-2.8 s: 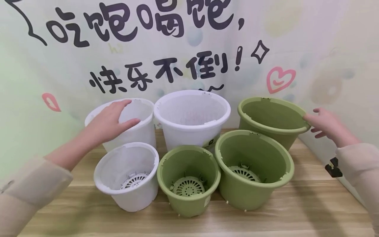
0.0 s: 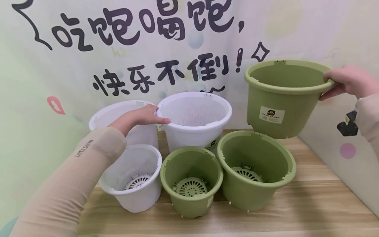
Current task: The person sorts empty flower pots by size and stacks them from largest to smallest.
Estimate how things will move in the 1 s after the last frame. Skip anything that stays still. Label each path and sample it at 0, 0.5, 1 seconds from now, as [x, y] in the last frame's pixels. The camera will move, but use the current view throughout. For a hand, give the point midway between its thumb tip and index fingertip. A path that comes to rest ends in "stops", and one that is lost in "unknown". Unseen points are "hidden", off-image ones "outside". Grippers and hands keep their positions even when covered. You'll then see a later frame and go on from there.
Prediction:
large green flower pot: hidden [280, 78] [257, 61]

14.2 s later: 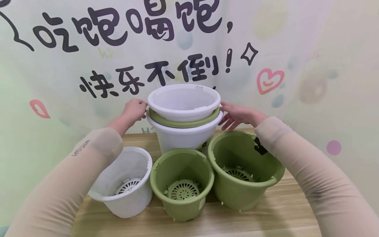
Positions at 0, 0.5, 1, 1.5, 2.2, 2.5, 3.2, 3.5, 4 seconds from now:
medium green flower pot: [245, 170] [245, 170] [245, 170] [245, 170] [244, 164] [250, 154] [269, 112] [264, 86] hidden
left hand: [146, 105] [147, 110] [148, 111] [149, 111] stops
right hand: [218, 105] [232, 112] [251, 135] [254, 139] [256, 135] [265, 127] [298, 85] [293, 64] unknown

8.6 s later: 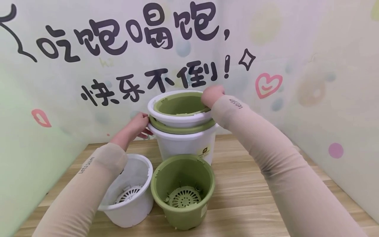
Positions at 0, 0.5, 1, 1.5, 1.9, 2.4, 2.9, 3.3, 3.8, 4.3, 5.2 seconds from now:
small green flower pot: [183, 192] [183, 192] [183, 192] [183, 192] [183, 192] [183, 192] [183, 192] [183, 192] [183, 192] [184, 191] [191, 182]
right hand: [208, 103] [212, 100] [212, 99] [212, 100] [209, 102] [208, 103] [206, 96] [208, 120] [203, 163] [203, 169] [210, 150]

